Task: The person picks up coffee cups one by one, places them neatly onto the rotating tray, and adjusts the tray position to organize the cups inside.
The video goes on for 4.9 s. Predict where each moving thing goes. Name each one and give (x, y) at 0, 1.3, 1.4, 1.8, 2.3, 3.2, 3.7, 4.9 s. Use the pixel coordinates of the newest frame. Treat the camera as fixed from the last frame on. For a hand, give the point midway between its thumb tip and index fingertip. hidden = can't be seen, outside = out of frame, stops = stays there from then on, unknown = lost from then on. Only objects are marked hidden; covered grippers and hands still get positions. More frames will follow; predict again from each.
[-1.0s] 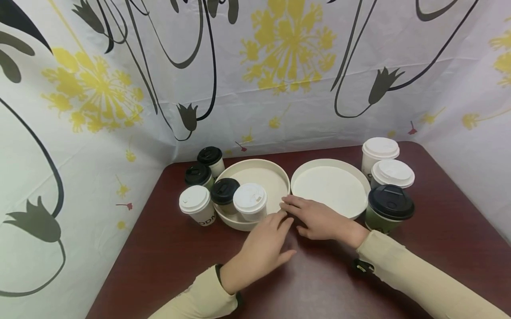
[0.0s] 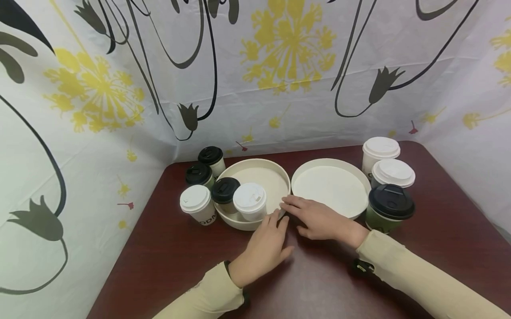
brown cup with black lid: (226, 196) (225, 192) (225, 192) (224, 191) (224, 189) (224, 185) (225, 182) (225, 178)
white cup with white lid: (251, 202) (247, 202) (245, 202) (243, 202) (241, 202) (237, 202) (234, 201) (230, 200)
left hand: (294, 232) (288, 233) (287, 233) (282, 235) (279, 236) (274, 235) (285, 235) (278, 232)

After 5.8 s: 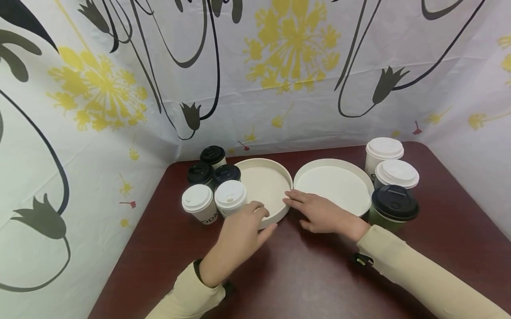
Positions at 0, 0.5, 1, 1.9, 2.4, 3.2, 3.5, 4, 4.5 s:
left hand: (275, 220) (247, 196) (225, 186) (210, 187) (209, 191) stops

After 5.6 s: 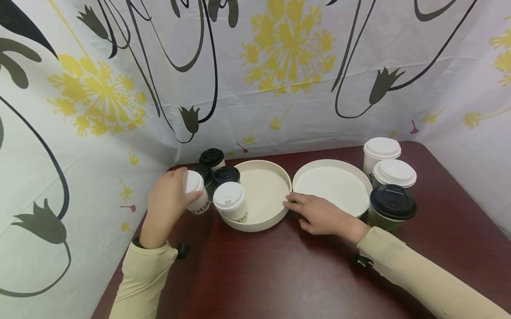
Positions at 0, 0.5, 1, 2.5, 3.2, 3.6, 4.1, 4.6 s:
brown cup with black lid: (226, 177) (227, 177) (229, 176) (232, 176) (234, 175) stops
white cup with white lid: (231, 201) (230, 201) (230, 200) (230, 199) (232, 199) (230, 197) (226, 188) (226, 188)
white cup with white lid: (196, 192) (194, 190) (194, 190) (201, 187) (211, 186) (212, 187) (217, 188) (225, 191)
left hand: (198, 182) (196, 180) (196, 181) (203, 175) (213, 176) (215, 178) (221, 180) (230, 182)
right hand: (296, 211) (296, 212) (294, 215) (292, 218) (288, 220) (286, 222) stops

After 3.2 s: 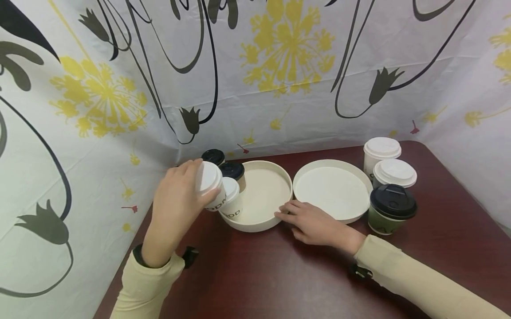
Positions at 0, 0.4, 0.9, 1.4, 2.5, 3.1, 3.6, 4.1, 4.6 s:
white cup with white lid: (231, 198) (229, 196) (224, 188) stops
white cup with white lid: (211, 186) (212, 188) (217, 188) (225, 191) (242, 198) (245, 200) (248, 203) stops
left hand: (213, 177) (215, 178) (221, 180) (230, 182) (250, 190) (254, 191) (256, 193) (258, 195) (258, 198)

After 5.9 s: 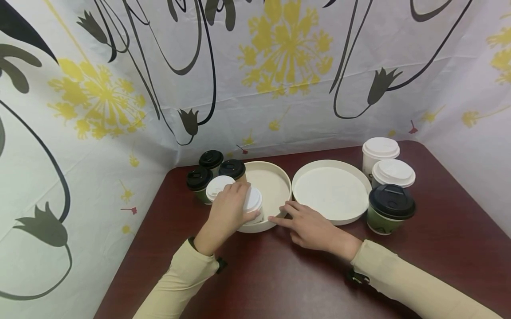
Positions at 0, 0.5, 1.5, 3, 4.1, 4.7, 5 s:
brown cup with black lid: (233, 174) (233, 174) (233, 174) (239, 171) (245, 168) stops
white cup with white lid: (218, 190) (218, 190) (218, 190) (219, 187) (222, 179) stops
white cup with white lid: (250, 205) (247, 203) (247, 203) (238, 205) (230, 203) stops
left hand: (259, 199) (271, 213) (279, 236) (258, 244) (273, 240) (271, 241) (266, 242)
right hand: (285, 225) (285, 225) (286, 225) (293, 214) (288, 222) stops

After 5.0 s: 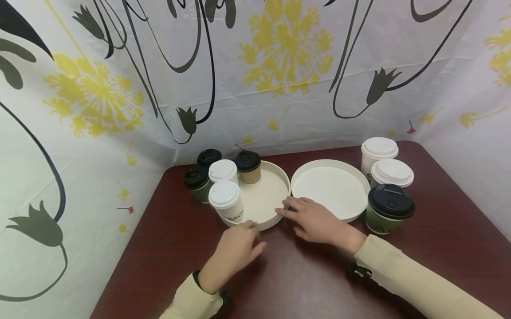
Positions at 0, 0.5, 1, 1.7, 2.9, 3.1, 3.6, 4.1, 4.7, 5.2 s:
left hand: (266, 242) (255, 247) (249, 249) (245, 247) (230, 215) (219, 200) (205, 175) (205, 172) (209, 176) (210, 176)

